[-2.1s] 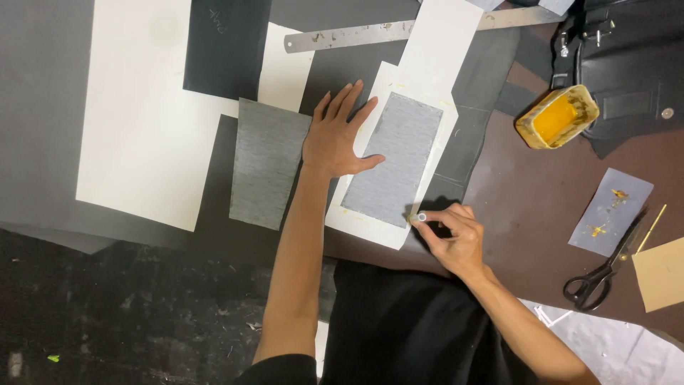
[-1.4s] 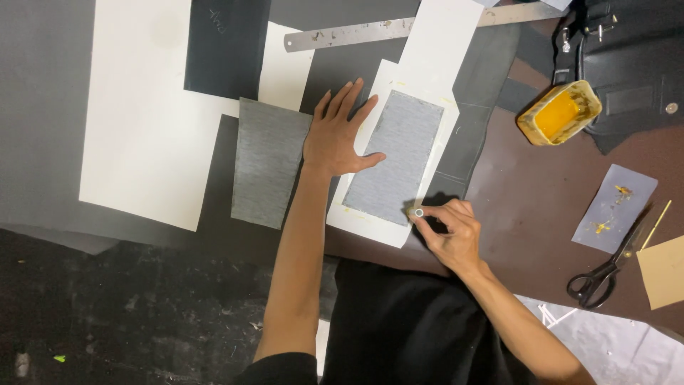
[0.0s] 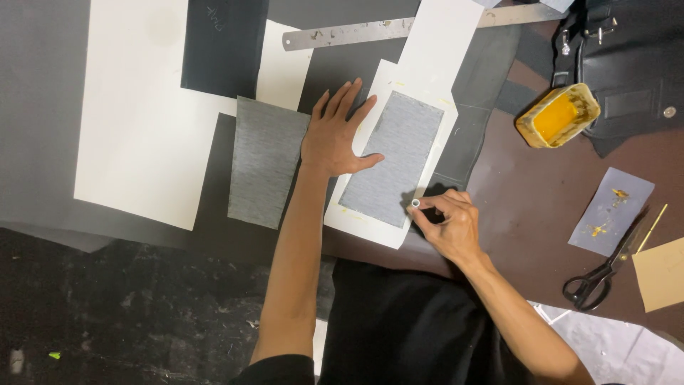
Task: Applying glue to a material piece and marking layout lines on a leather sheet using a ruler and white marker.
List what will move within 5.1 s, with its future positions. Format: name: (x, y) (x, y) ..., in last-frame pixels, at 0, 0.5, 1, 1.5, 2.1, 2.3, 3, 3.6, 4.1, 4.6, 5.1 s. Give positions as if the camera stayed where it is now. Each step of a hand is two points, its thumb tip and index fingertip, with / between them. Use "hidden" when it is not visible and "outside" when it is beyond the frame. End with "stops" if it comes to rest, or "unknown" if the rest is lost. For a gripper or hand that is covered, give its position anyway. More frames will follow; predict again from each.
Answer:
white glue applicator stick: (414, 204) (434, 197) (462, 138) (471, 175) (461, 188) (465, 192) (459, 189) stops
grey fabric panel: (391, 158) (391, 158) (391, 158) (391, 158) (391, 158) (391, 163) (394, 167) (358, 154) (187, 170) (183, 166) (169, 143)
left hand: (381, 157)/(376, 97) (382, 157)/(375, 96) (381, 156)/(376, 95) (380, 158)/(376, 96) (377, 161)/(373, 115) (392, 170)/(372, 130) (388, 184)/(379, 150) (336, 174)/(334, 112) (175, 184)/(159, 145) (157, 177)/(146, 135) (140, 163)/(118, 112)
right hand: (411, 207)/(418, 206) (433, 199)/(440, 196) (463, 141)/(473, 138) (478, 169)/(471, 171) (469, 185)/(465, 185) (473, 186)/(469, 187) (464, 186)/(463, 187) stops

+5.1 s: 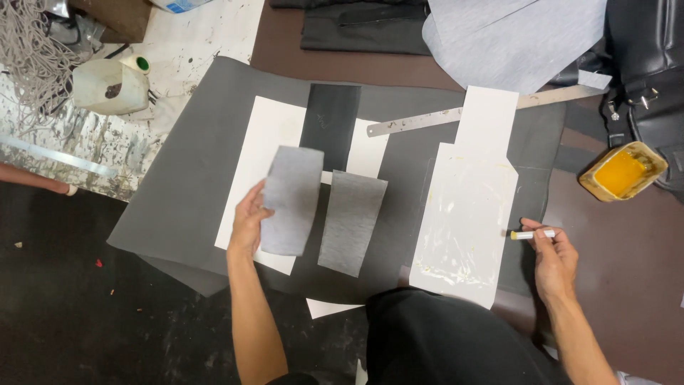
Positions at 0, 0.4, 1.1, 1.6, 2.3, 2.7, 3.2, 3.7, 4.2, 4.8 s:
white glue applicator stick: (532, 234) (532, 235) (528, 237) (540, 246) (636, 161) (627, 164) (664, 167) (659, 183) (667, 184) (641, 179)
grey fabric panel: (291, 201) (300, 218) stops
white glue-stained cardboard template: (470, 192) (470, 192) (482, 195) (470, 159) (410, 55) (414, 69) stops
left hand: (273, 213)/(265, 180) (280, 225)/(277, 203) (435, 232)/(421, 216) (414, 201)/(417, 183) (413, 88)/(400, 82) (432, 114)/(432, 105) (410, 169)/(414, 158) (404, 173)/(416, 158) (403, 173)/(414, 158) (403, 173)/(410, 145)
right hand: (538, 231)/(535, 234) (537, 231)/(536, 236) (536, 231)/(529, 235) (549, 241)/(542, 245) (627, 163)/(640, 159) (621, 168)/(631, 164) (668, 164)/(675, 169) (661, 181)/(670, 186) (672, 181)/(680, 186) (646, 180)/(653, 175)

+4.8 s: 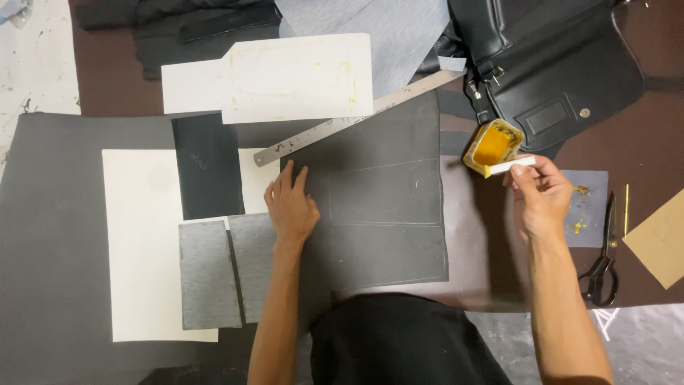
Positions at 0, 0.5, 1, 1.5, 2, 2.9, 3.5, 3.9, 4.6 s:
white glue applicator stick: (510, 166) (363, 166) (328, 166) (326, 167) (324, 168) (327, 166) (325, 193) (324, 214) (332, 220)
right hand: (514, 167)/(518, 159) (364, 167)/(368, 157) (329, 166)/(335, 162) (325, 167)/(331, 164) (323, 168)/(329, 163) (328, 167)/(333, 163) (324, 196)/(329, 191) (322, 217)/(326, 211) (332, 222)/(335, 217)

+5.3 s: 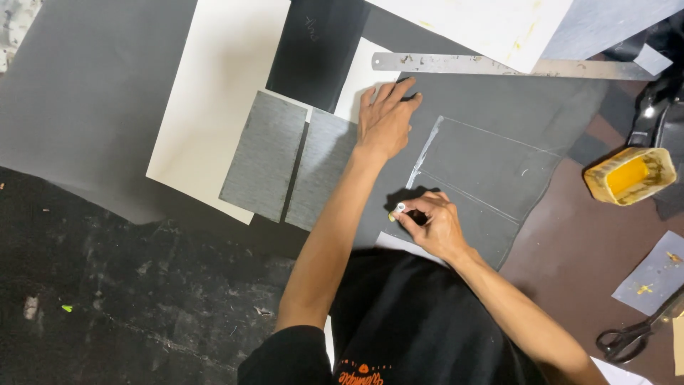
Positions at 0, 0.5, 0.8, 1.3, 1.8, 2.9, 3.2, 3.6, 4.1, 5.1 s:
white glue applicator stick: (397, 212) (390, 231) (586, 157) (644, 171) (662, 182) (578, 160) (577, 158) (561, 150) (523, 136) (470, 113)
right hand: (394, 215)/(401, 209) (394, 229)/(400, 224) (595, 154)/(599, 157) (643, 168)/(648, 175) (668, 180)/(673, 183) (581, 162)/(586, 167) (579, 159)/(585, 164) (562, 150)/(568, 153) (520, 138)/(530, 136) (468, 116)/(475, 114)

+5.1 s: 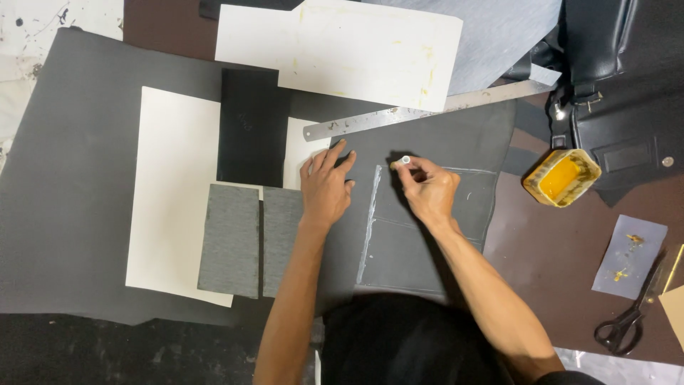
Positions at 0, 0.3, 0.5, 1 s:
white glue applicator stick: (401, 161) (396, 163) (391, 159) (378, 159)
right hand: (401, 164)/(406, 161) (395, 165)/(397, 163) (390, 162)/(392, 160) (377, 165)/(379, 162)

